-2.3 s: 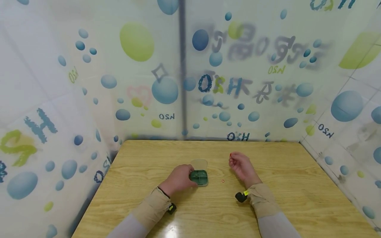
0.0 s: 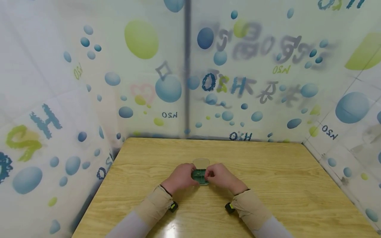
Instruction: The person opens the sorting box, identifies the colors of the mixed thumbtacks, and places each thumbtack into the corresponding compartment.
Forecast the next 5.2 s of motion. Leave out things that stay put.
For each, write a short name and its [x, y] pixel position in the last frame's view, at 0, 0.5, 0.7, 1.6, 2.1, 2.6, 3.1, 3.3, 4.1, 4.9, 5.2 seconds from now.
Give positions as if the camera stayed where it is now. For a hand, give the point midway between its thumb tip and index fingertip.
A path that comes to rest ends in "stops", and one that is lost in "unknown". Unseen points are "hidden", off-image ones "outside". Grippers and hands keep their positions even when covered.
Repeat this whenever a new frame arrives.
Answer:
right hand: [202, 179] [202, 179] [202, 180] [202, 179] [206, 176] [211, 174] [216, 178] [217, 180] [220, 180] stops

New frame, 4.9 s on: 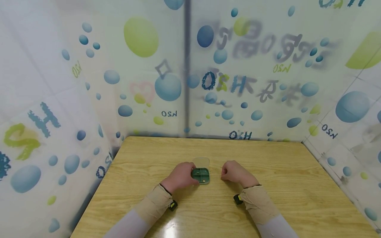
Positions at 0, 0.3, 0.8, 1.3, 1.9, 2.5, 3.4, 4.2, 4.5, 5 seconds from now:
pink thumbtack: [222, 178] [223, 178] [221, 176] [220, 174] [218, 163] [217, 159] [223, 158] [230, 155] [230, 155] [224, 157]
right hand: [220, 179] [220, 178] [218, 177] [217, 175] [215, 165] [214, 161] [221, 157] [228, 156] [227, 156] [221, 156]

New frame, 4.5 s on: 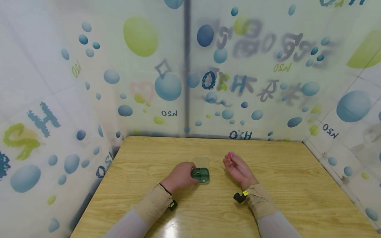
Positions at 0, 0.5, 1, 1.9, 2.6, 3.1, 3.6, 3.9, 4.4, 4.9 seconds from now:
pink thumbtack: [230, 155] [224, 157] [216, 160] [202, 172] [200, 175] [199, 177] [199, 180] stops
left hand: [194, 177] [194, 177] [194, 177] [195, 178] [194, 178] [194, 179] [194, 179] [193, 179] [193, 172] [195, 166]
right hand: [227, 155] [221, 156] [212, 160] [199, 174] [198, 176] [199, 173] [201, 172] [207, 169] [209, 168] [206, 164]

